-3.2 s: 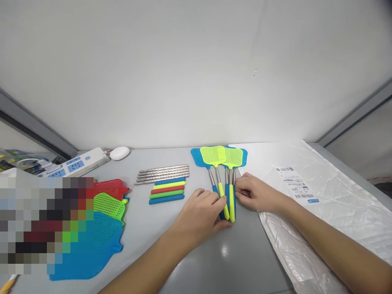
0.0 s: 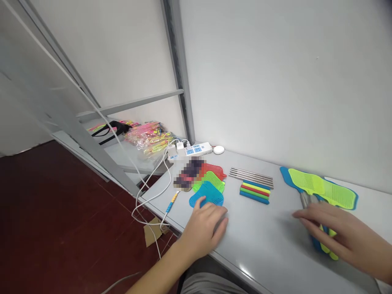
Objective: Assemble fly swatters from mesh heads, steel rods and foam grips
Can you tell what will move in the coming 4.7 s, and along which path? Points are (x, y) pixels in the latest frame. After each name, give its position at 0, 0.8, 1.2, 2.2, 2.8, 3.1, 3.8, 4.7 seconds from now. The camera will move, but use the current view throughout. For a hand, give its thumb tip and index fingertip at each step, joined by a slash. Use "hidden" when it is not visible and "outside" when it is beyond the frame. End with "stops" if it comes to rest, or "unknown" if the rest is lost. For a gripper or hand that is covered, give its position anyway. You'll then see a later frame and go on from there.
blue mesh swatter head: (206, 196) (265, 241) stops
telescopic steel rod: (252, 172) (242, 165) (263, 151) outside (355, 285) (296, 231) (321, 239) (289, 186)
blue foam grip: (254, 198) (254, 198) (254, 198) (255, 197) (254, 220) (245, 211) (253, 212) (253, 207)
left hand: (225, 220)/(230, 216) (247, 198)/(251, 199) (243, 196)/(249, 191) (245, 198)/(247, 197) (253, 228)/(246, 214) (261, 222)/(250, 212) (264, 217)/(260, 216) (260, 213)/(262, 203)
right hand: (304, 225)/(294, 219) (245, 167)/(245, 167) (264, 154)/(262, 152) outside (368, 285)/(368, 280) (304, 216)/(291, 213) (308, 231)/(296, 227) (283, 179)/(273, 181)

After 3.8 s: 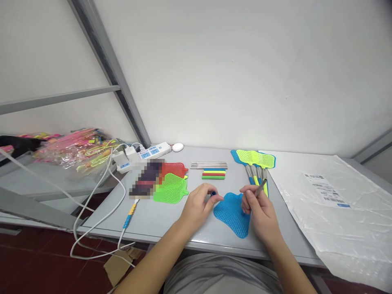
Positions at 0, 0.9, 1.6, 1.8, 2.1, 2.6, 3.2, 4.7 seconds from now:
telescopic steel rod: (256, 194) (223, 162) (214, 179) (217, 178) (214, 184) (211, 188) (196, 164) (207, 188)
blue foam grip: (213, 194) (213, 190) (210, 196) (212, 196) (211, 196) (210, 203) (222, 195) (232, 212)
left hand: (219, 194)/(217, 195) (217, 192)/(217, 184) (215, 193)/(218, 190) (218, 193)/(218, 192) (217, 194)/(216, 195) (212, 189)/(214, 184) (190, 156)/(197, 157) (204, 184)/(217, 194)
right hand: (247, 192)/(241, 192) (220, 157)/(214, 161) (215, 188)/(212, 168) (219, 181)/(219, 159) (217, 172)/(211, 166) (213, 174)/(207, 170) (223, 204)/(220, 192) (235, 216)/(231, 219)

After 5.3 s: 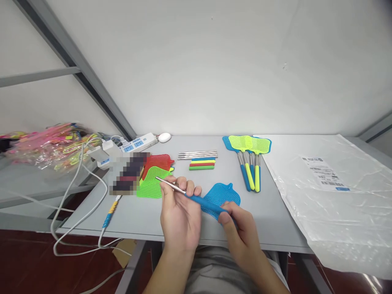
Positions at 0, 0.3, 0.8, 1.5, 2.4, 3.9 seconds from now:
blue mesh swatter head: (221, 198) (221, 198) (221, 198) (206, 201) (199, 217) (256, 192)
telescopic steel rod: (174, 187) (177, 184) (183, 188) (181, 175) (196, 177) (214, 186)
blue foam grip: (210, 207) (210, 199) (211, 199) (174, 192) (188, 193) (192, 183)
left hand: (164, 180)/(173, 179) (169, 179)/(178, 180) (182, 182)/(190, 184) (179, 188)/(187, 187) (199, 192)/(201, 186) (204, 187)/(210, 183)
right hand: (222, 213)/(223, 227) (225, 208)/(225, 221) (226, 201)/(232, 220) (201, 216)/(206, 204) (205, 219)/(198, 205) (265, 188)/(260, 197)

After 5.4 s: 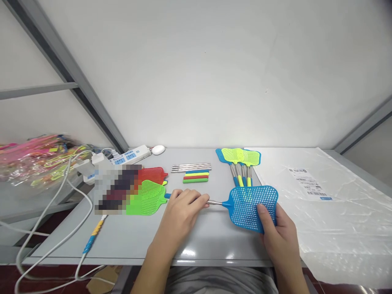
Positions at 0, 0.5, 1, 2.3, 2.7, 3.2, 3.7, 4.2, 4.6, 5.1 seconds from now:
blue mesh swatter head: (252, 208) (269, 215) (288, 221) (262, 190) (256, 181) (260, 177) (294, 167) (278, 162) (292, 156) (336, 151)
telescopic steel rod: (212, 202) (221, 204) (231, 202) (225, 212) (226, 212) (230, 209) (247, 207) (238, 202) (242, 201) (264, 200)
blue foam grip: (178, 197) (184, 194) (189, 184) hidden (184, 252) (190, 249) (192, 255) (186, 260) (186, 256) (185, 261)
left hand: (203, 201)/(210, 201) (211, 201)/(217, 205) (218, 194)/(224, 201) (222, 218)/(224, 217) (224, 214)/(238, 219) (225, 213)/(238, 216) (230, 223)/(235, 235) (227, 211)/(225, 229) (230, 211)/(225, 229) (232, 221)/(225, 239)
right hand: (259, 204)/(255, 204) (271, 211)/(268, 213) (280, 219)/(282, 217) (232, 203)/(227, 202) (238, 197)/(233, 203) (232, 202)/(226, 209) (253, 197)/(246, 200) (236, 198)/(229, 211) (248, 190)/(240, 199) (285, 176)/(277, 183)

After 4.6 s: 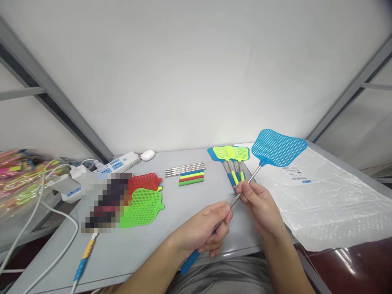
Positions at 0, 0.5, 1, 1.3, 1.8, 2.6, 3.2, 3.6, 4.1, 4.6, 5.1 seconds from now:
blue mesh swatter head: (278, 148) (311, 140) (303, 140) (327, 126) (313, 130) (385, 117) outside (384, 163) (373, 179) (364, 195) (358, 191)
telescopic steel rod: (239, 194) (259, 189) (258, 186) (267, 180) (263, 179) (276, 176) (301, 183) (285, 187) (276, 186) (261, 203) (241, 204)
blue foam grip: (194, 256) (193, 261) (195, 262) (198, 257) (196, 260) (172, 237) (158, 222) (152, 213) (164, 204) (142, 208) (132, 218)
left hand: (229, 205)/(227, 223) (233, 214)/(229, 232) (234, 211)/(231, 229) (235, 212)/(231, 231) (234, 212)/(231, 231) (222, 211)/(216, 217) (208, 208)/(206, 208) (201, 204)/(191, 210) (179, 201)/(174, 199) (151, 206)/(153, 203) (146, 211)/(148, 213)
right hand: (243, 183)/(237, 192) (274, 166)/(267, 173) (245, 195)/(237, 205) (264, 179)/(255, 187) (243, 195)/(234, 210) (258, 184)/(247, 190) (294, 181)/(282, 189) (281, 184)/(271, 193) (285, 178)/(274, 184) (269, 195)/(257, 198) (255, 192)/(248, 198)

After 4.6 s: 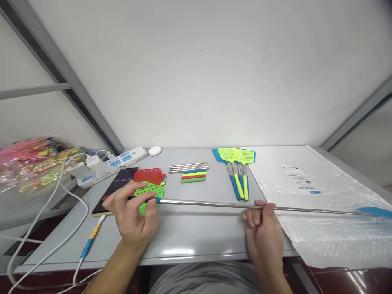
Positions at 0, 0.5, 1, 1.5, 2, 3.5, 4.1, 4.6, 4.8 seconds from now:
blue mesh swatter head: (377, 212) (371, 207) outside (379, 212) (371, 212) (354, 214) (343, 212) (321, 208) (319, 206)
telescopic steel rod: (260, 207) (240, 206) (260, 205) (270, 207) (271, 207) (257, 206) (246, 206) (243, 206) (241, 204)
blue foam grip: (145, 199) (134, 207) (148, 191) (161, 199) (178, 205) (158, 202) (143, 201) (166, 203) (165, 203)
left hand: (152, 198)/(155, 195) (147, 202)/(149, 204) (166, 195)/(170, 192) (154, 192)/(155, 203) (170, 199)/(167, 212) (148, 192)/(150, 206) (130, 191)/(140, 201) (157, 192)/(158, 209) (154, 192)/(158, 206)
right hand: (271, 201)/(258, 203) (256, 196)/(248, 202) (248, 197)/(243, 200) (264, 200)/(257, 202) (248, 200)/(236, 199) (271, 203)/(260, 202) (286, 203)/(279, 205) (259, 202)/(251, 204) (254, 201)/(247, 201)

